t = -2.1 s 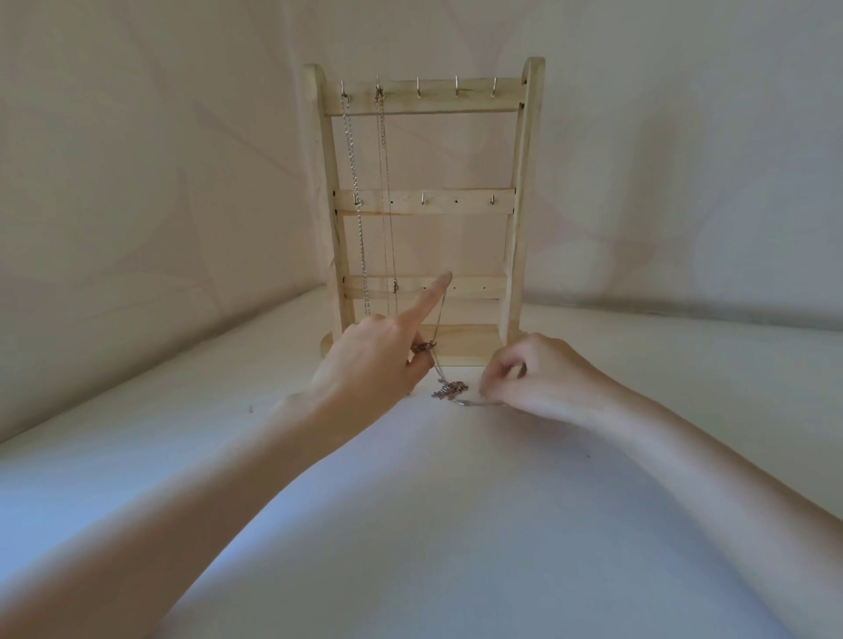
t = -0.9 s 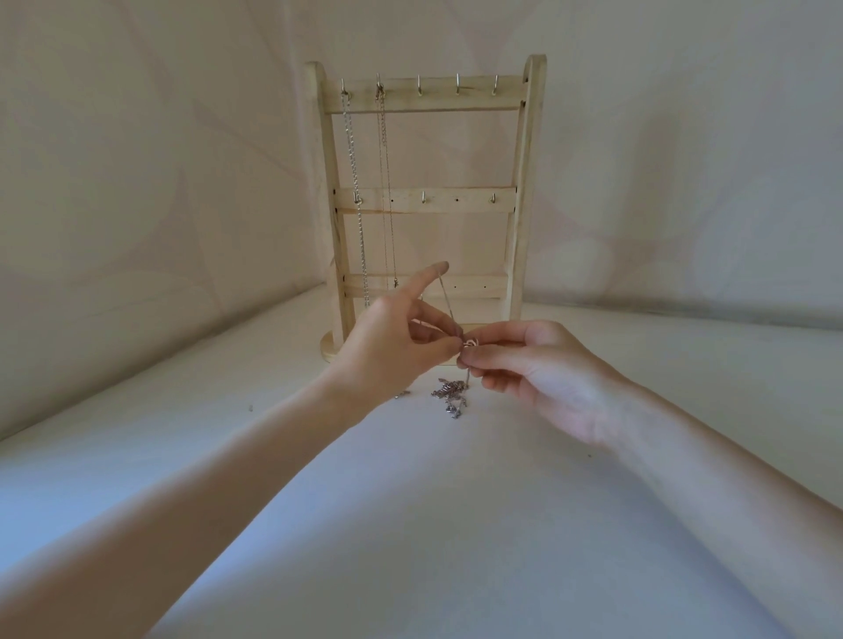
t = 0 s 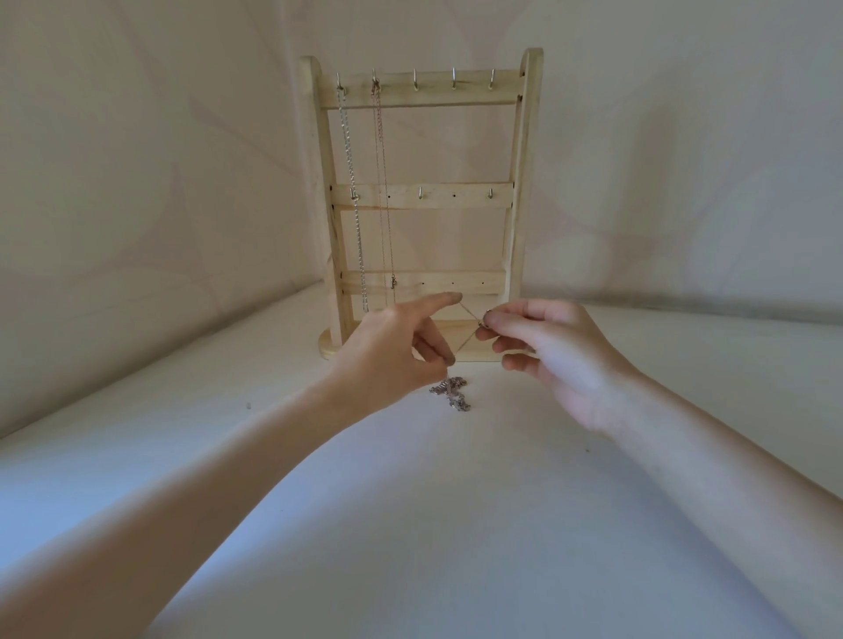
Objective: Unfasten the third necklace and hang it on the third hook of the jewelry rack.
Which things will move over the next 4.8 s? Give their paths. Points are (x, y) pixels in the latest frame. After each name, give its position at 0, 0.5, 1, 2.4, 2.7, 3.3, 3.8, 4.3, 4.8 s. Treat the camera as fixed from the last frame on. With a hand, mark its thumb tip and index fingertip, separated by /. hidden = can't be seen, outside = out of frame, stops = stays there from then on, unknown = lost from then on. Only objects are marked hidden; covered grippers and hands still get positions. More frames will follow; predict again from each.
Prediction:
thin silver pendant necklace: (465, 343) (473, 375) (460, 372) (469, 376) (458, 370) (467, 372) (477, 368) stops
left hand: (440, 366)/(470, 294) (474, 371)/(495, 319) (461, 356)/(457, 321) (465, 366)/(472, 319) (457, 354)/(463, 318) (467, 349)/(476, 313) (452, 346)/(459, 314) (475, 344)/(474, 345) (471, 355)/(472, 358)
right hand: (482, 320)/(478, 324) (492, 343)/(486, 346) (462, 339)/(464, 344) (462, 370)/(466, 369) (458, 362)/(458, 361) (459, 362)/(467, 362) (474, 352)/(484, 346) (470, 348)/(477, 346) (468, 356)/(470, 366)

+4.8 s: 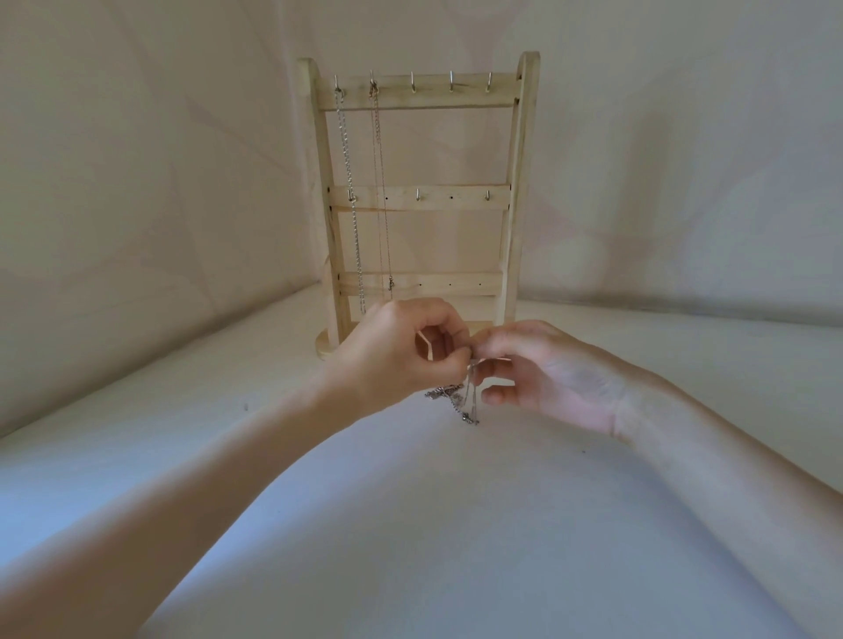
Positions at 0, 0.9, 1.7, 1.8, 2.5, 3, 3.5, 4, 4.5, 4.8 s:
thin silver pendant necklace: (472, 373) (463, 353) (471, 351) (478, 357) (438, 364) (455, 344) (469, 367) (459, 347) (450, 366) (476, 375)
left hand: (468, 356)/(469, 358) (449, 322)/(451, 336) (434, 349)/(441, 329) (433, 339)/(440, 321) (399, 311)/(396, 302) (396, 322)/(401, 317) (467, 373)/(468, 375) (444, 325)/(446, 349) (453, 325)/(455, 349) (445, 349)/(457, 351)
right hand: (465, 357)/(467, 367) (466, 328)/(480, 339) (498, 306)/(511, 293) (508, 310)/(519, 297) (451, 375)/(450, 377) (501, 333)/(501, 341) (485, 310)/(486, 323) (485, 327)/(491, 340) (445, 364)/(435, 356) (465, 354)/(459, 363)

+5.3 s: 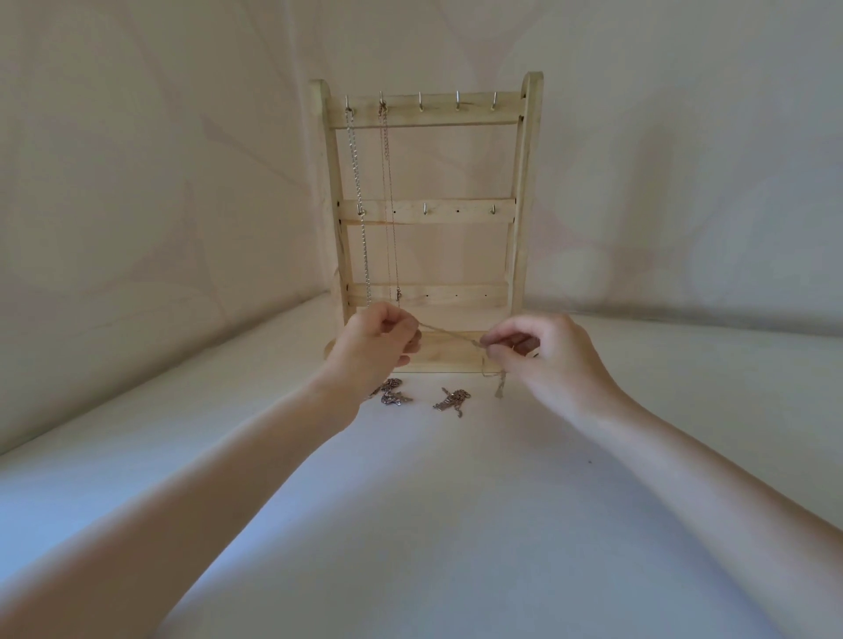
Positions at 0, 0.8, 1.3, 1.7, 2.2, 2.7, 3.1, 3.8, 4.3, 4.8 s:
thin silver pendant necklace: (472, 344) (468, 368) (474, 368) (483, 377) (466, 379) (487, 388) (468, 379) (454, 378) (457, 375) (460, 382)
left hand: (410, 319)/(420, 328) (447, 340)/(447, 359) (459, 345)/(457, 340) (467, 358)/(479, 353) (464, 370)/(467, 385) (484, 364)/(491, 360) (456, 337)/(459, 346) (477, 349)/(472, 357) (463, 358)/(456, 365) (457, 362)/(461, 362)
right hand: (489, 347)/(478, 348) (471, 362)/(470, 363) (471, 344)/(467, 349) (485, 331)/(480, 335) (484, 351)/(480, 350) (470, 340)/(467, 357) (472, 342)/(471, 353) (474, 345)/(474, 355) (471, 346)/(472, 358) (467, 355)/(468, 362)

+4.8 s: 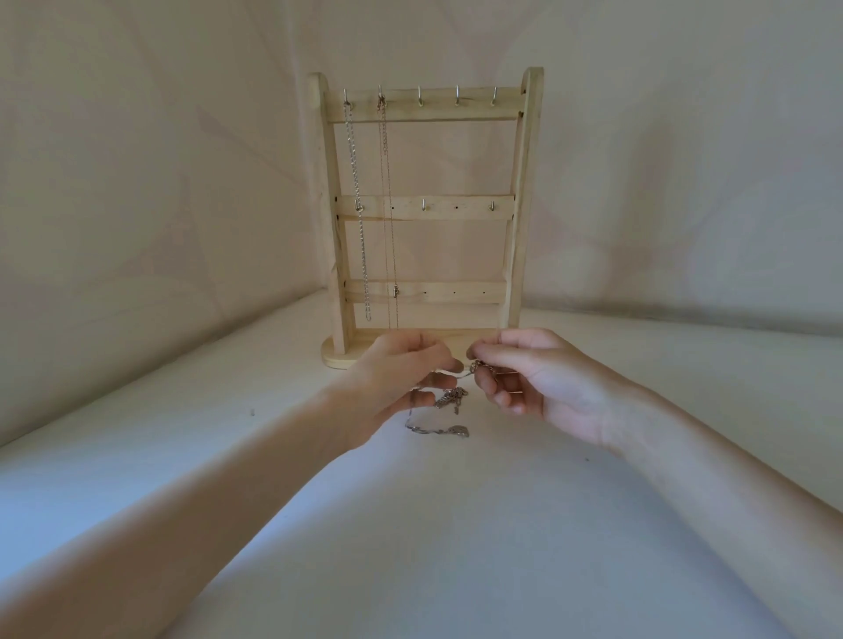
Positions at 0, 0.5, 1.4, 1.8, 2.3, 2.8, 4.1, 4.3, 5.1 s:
thin silver pendant necklace: (458, 378) (461, 377) (463, 389) (461, 394) (456, 387) (460, 391) (461, 402) (460, 392) (462, 393)
left hand: (455, 359)/(459, 359) (467, 361)/(470, 370) (463, 362)/(466, 370) (460, 366)/(466, 374) (457, 361)/(448, 346) (461, 382)/(461, 362) (457, 377)/(460, 381) (451, 369)/(453, 362) (467, 374)/(463, 353)
right hand: (465, 351)/(467, 359) (466, 345)/(461, 358) (464, 374)/(459, 376) (462, 388)/(468, 385) (457, 387)/(454, 383) (468, 352)/(467, 368) (453, 414)/(464, 408) (457, 398)/(466, 402) (463, 377)/(468, 380)

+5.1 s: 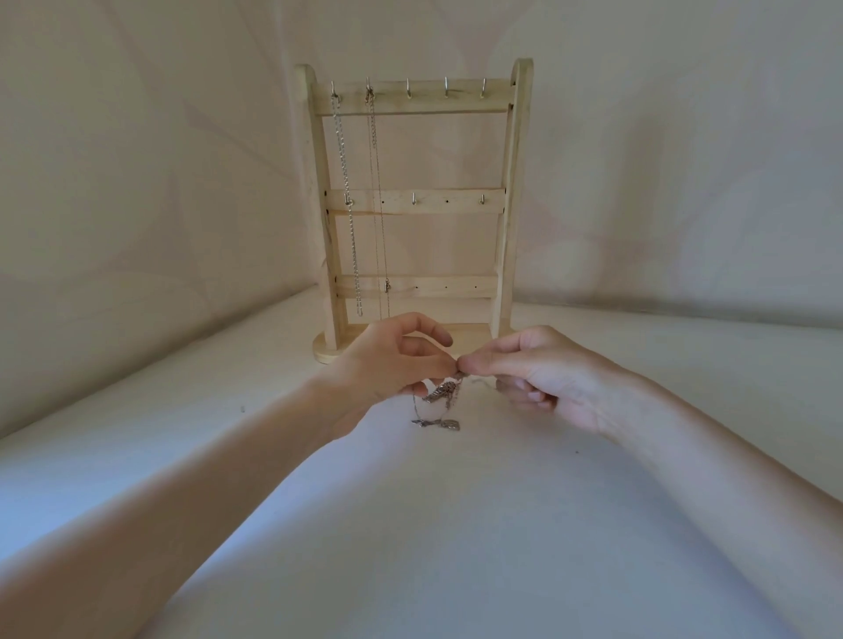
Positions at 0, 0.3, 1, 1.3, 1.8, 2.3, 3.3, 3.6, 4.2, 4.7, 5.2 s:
thin silver pendant necklace: (453, 387) (454, 384) (462, 390) (468, 395) (465, 378) (462, 377) (450, 355) (450, 357) (463, 361) (454, 351) (452, 243)
left hand: (458, 369)/(453, 348) (456, 366)/(443, 346) (461, 378)/(455, 358) (463, 384)/(469, 387) (445, 341)/(457, 349) (465, 381)/(466, 389) (451, 338)/(467, 355) (438, 352)/(454, 372) (472, 343)/(479, 343) (448, 307)/(462, 326) (442, 132)/(447, 155)
right hand: (453, 372)/(459, 375) (455, 376)/(459, 375) (462, 384)/(481, 385) (469, 377)/(480, 386) (480, 358)/(496, 372) (492, 335)/(489, 353) (482, 335)/(467, 350) (503, 327)/(487, 350) (471, 303)/(456, 324) (458, 324)/(450, 335) (450, 296)/(438, 310)

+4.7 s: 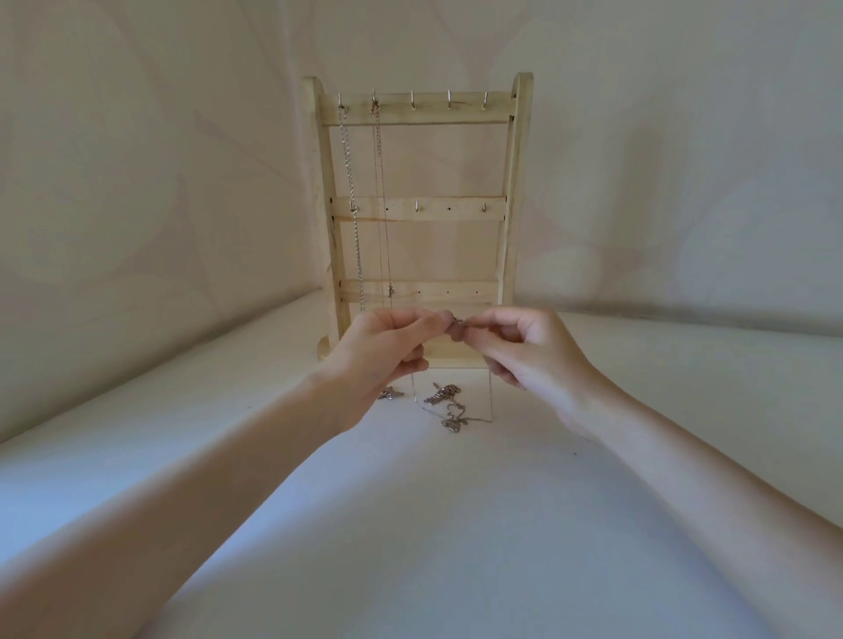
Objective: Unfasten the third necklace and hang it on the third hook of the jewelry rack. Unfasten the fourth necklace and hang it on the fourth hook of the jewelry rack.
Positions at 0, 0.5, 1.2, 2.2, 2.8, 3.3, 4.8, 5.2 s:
thin silver pendant necklace: (454, 356) (452, 238) (401, 207) (411, 174) (409, 197) (415, 223) (412, 216) (412, 216)
rose-toned chain necklace: (444, 394) (444, 394) (444, 394) (444, 394) (444, 394) (444, 394) (458, 363) (442, 376)
left hand: (449, 313)/(462, 331) (444, 145)/(449, 167) (434, 77)/(438, 99) (388, 140)/(391, 150) (403, 209)/(411, 217) (411, 287)/(413, 295) (439, 364)/(447, 360) (441, 357)/(444, 368)
right hand: (459, 329)/(451, 340) (451, 302)/(439, 316) (398, 168)/(394, 165) (424, 77)/(406, 88) (432, 180)/(419, 191) (434, 299)/(426, 305) (458, 347)/(450, 348) (443, 373)/(441, 360)

